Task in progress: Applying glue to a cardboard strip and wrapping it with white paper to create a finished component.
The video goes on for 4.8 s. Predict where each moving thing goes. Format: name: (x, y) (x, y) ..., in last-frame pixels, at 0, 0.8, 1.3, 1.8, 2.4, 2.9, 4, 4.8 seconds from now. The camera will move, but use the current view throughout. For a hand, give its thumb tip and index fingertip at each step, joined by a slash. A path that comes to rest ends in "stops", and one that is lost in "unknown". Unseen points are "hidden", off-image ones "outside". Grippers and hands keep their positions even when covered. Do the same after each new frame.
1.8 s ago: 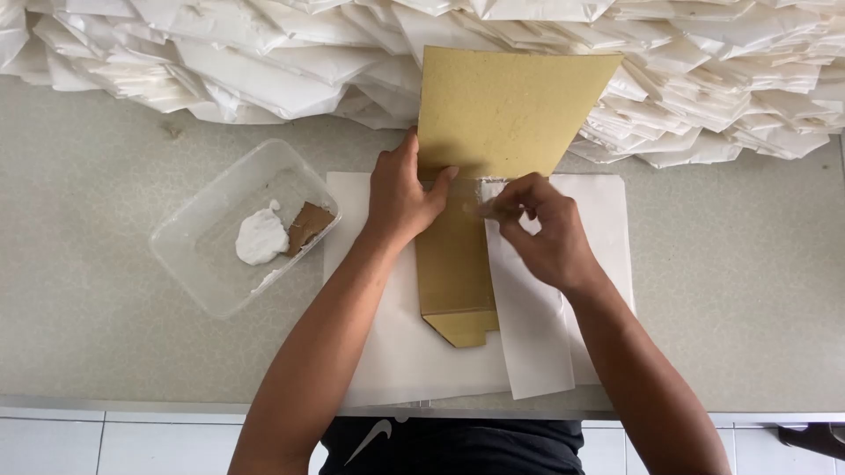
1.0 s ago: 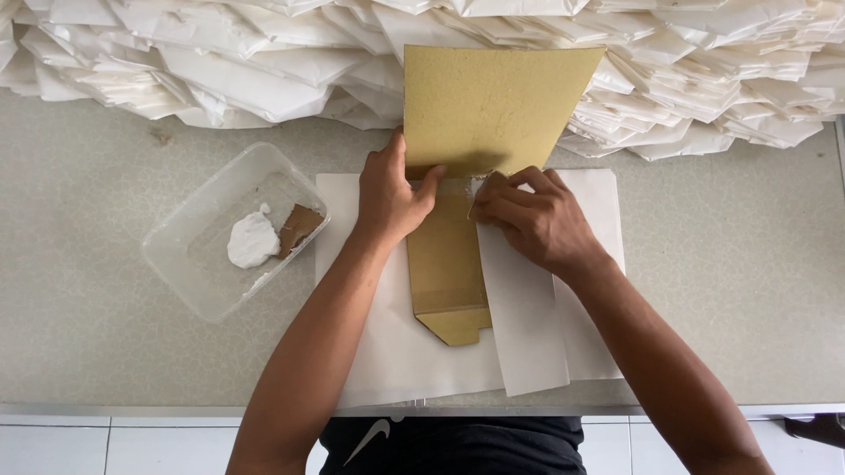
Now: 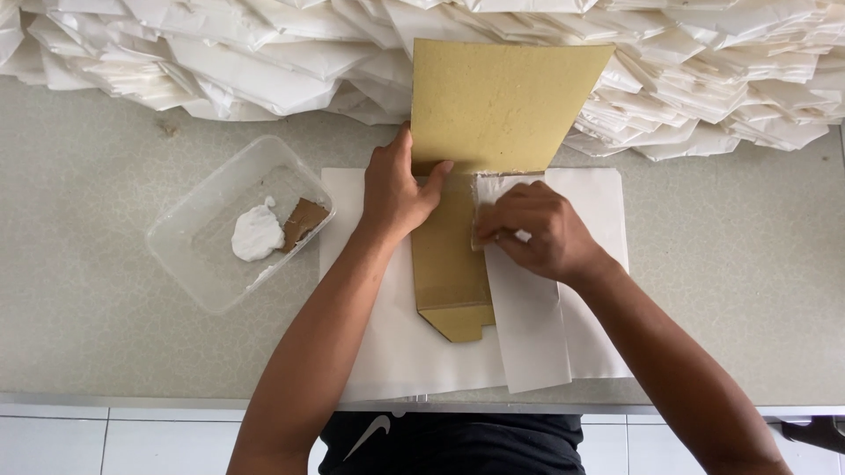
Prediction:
small cardboard glue spreader: (482, 228) (510, 208) (499, 212) (487, 225) (489, 278) (264, 249) (321, 160) (505, 234)
left hand: (449, 165)/(427, 146) (446, 167)/(425, 144) (448, 165)/(424, 142) (449, 164)/(424, 140) (449, 165)/(424, 139) (454, 163)/(432, 139) (350, 173)/(347, 152) (448, 162)/(422, 136)
right hand: (487, 226)/(478, 236) (528, 208)/(514, 207) (495, 224)/(495, 238) (489, 236)/(485, 248) (499, 271)/(487, 287) (288, 229)/(266, 240) (344, 169)/(339, 147) (505, 239)/(505, 252)

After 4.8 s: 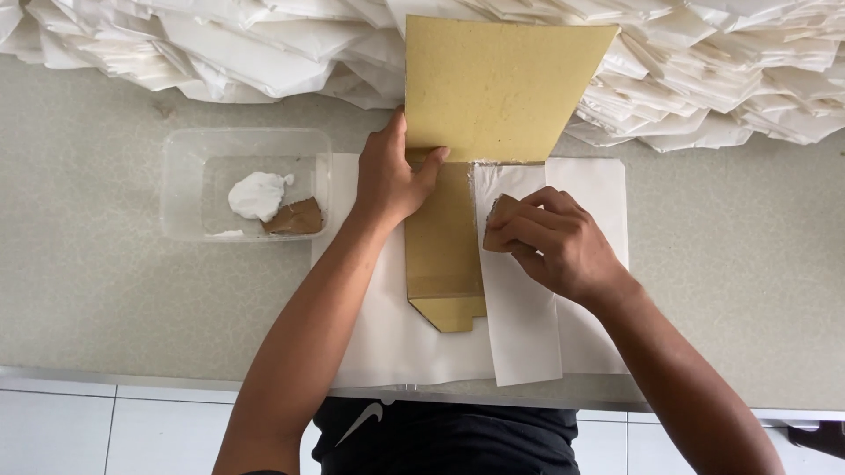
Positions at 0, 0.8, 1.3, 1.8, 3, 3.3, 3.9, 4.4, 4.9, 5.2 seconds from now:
small cardboard glue spreader: (500, 224) (490, 249) (503, 245) (478, 251) (499, 231) (502, 239) (501, 300) (512, 280) (503, 325) (493, 259)
right hand: (501, 229)/(500, 242) (496, 258)/(496, 277) (516, 252)/(523, 239) (494, 248)/(492, 254) (509, 246)/(526, 236) (515, 250)/(523, 246) (510, 311)/(521, 302) (497, 302)/(494, 300) (495, 336)/(498, 340) (514, 259)/(502, 257)

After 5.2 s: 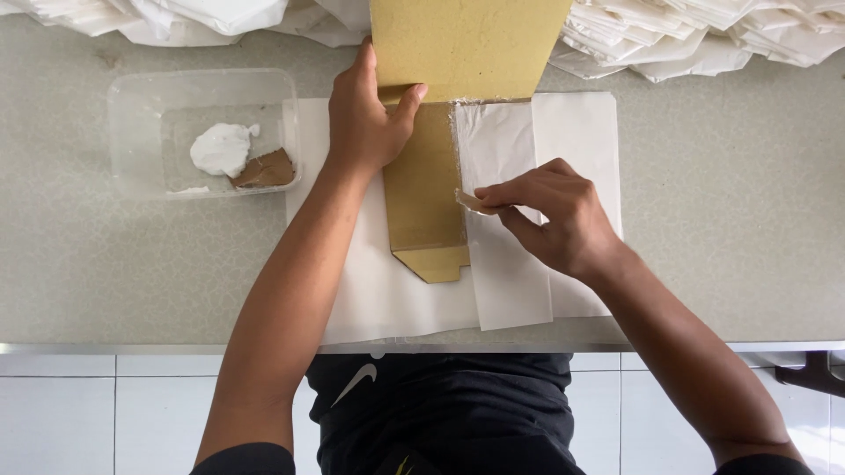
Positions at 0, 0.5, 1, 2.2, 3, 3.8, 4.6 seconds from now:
small cardboard glue spreader: (477, 203) (484, 293) (490, 164) (466, 108) (448, 111) (480, 274) (499, 265)
left hand: (419, 85)/(398, 64) (419, 84)/(398, 56) (420, 86)/(399, 52) (407, 88)/(406, 48) (395, 84)/(394, 79) (404, 83)/(395, 73) (404, 83)/(394, 73)
right hand: (498, 203)/(485, 199) (498, 287)/(494, 285) (499, 174)/(508, 171) (492, 117)/(482, 108) (468, 122)/(474, 113) (494, 270)/(490, 289) (487, 289)/(479, 280)

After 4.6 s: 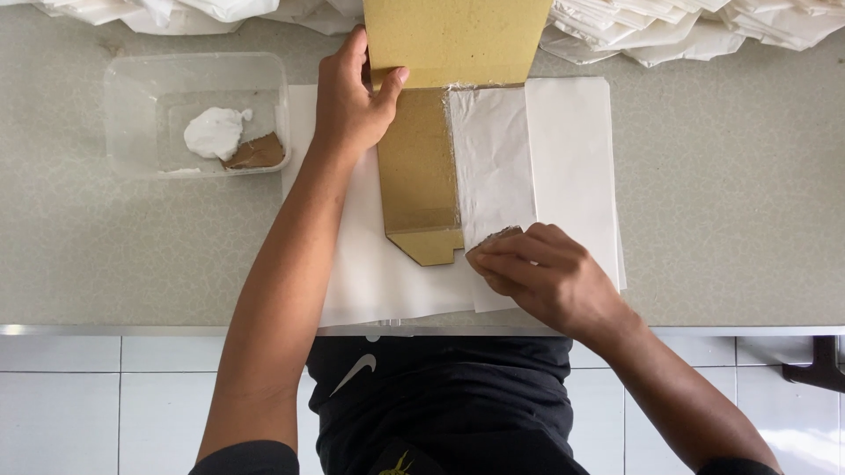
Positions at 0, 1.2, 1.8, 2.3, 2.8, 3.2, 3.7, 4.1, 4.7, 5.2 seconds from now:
small cardboard glue spreader: (492, 245) (486, 244) (505, 271) (459, 261) (457, 280) (456, 266) (475, 260) (492, 253) (498, 286) (480, 310)
left hand: (399, 69)/(389, 58) (403, 67)/(392, 56) (405, 67)/(375, 71) (402, 67)/(391, 58) (404, 65)/(395, 45) (402, 67)/(394, 51) (404, 65)/(392, 49) (402, 67)/(389, 60) (400, 66)/(392, 54) (403, 67)/(396, 48)
right hand: (481, 270)/(473, 260) (491, 259)/(481, 266) (513, 282)/(508, 270) (469, 268)/(469, 257) (471, 286)/(470, 279) (469, 270)/(470, 261) (485, 275)/(502, 263) (501, 259)/(505, 268) (506, 292)/(513, 298) (489, 299)/(483, 318)

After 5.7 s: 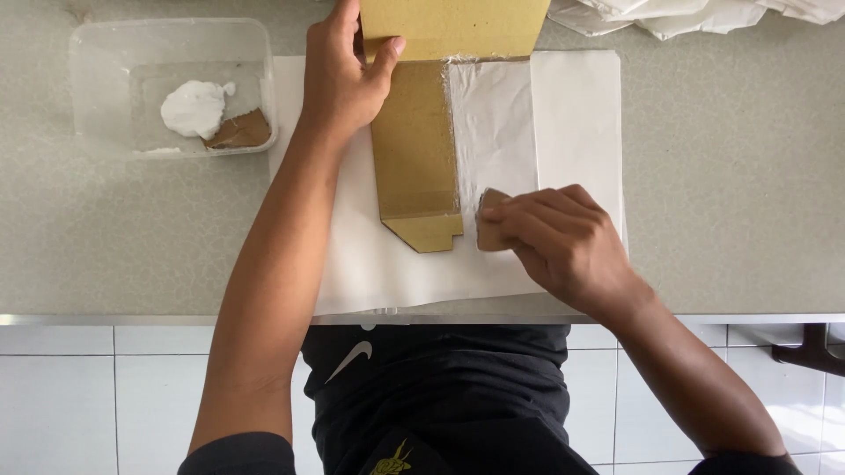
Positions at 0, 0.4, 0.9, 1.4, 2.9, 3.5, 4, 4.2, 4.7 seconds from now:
small cardboard glue spreader: (492, 220) (465, 297) (186, 104) (188, 87) (247, 8) stops
white wrapping paper sheet: (467, 181) (467, 181) (467, 181) (467, 181) (477, 193) (479, 196) (477, 203) stops
left hand: (395, 38)/(384, 19) (400, 37)/(386, 16) (367, 8)/(348, 40) (339, 21)/(322, 44) (400, 55)/(386, 39) (401, 55)/(389, 35) (401, 53)/(386, 39) stops
right hand: (502, 227)/(494, 236) (499, 294)/(475, 306) (264, 92)/(241, 106) (250, 65)/(231, 87) (512, 67)/(525, 67) (509, 65)/(525, 74) (516, 66)/(530, 87) (521, 71)/(523, 84) (521, 106)/(522, 97)

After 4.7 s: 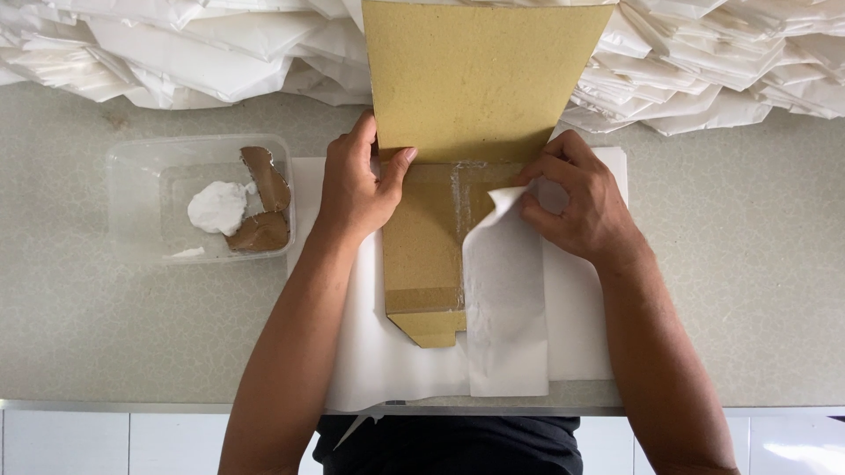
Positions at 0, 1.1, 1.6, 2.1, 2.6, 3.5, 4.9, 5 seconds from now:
left hand: (407, 151)/(392, 142) (409, 149)/(394, 141) (407, 151)/(395, 142) (403, 163)/(378, 134) (379, 209)/(362, 148) (357, 180)/(356, 147) (433, 168)/(430, 159) (435, 170)/(432, 161)
right hand: (524, 196)/(525, 188) (518, 174)/(525, 166) (502, 169)/(514, 163) (503, 166)/(521, 159) (512, 159)/(521, 156) (528, 159)/(528, 156) (496, 263)/(500, 202) (494, 260)/(498, 201)

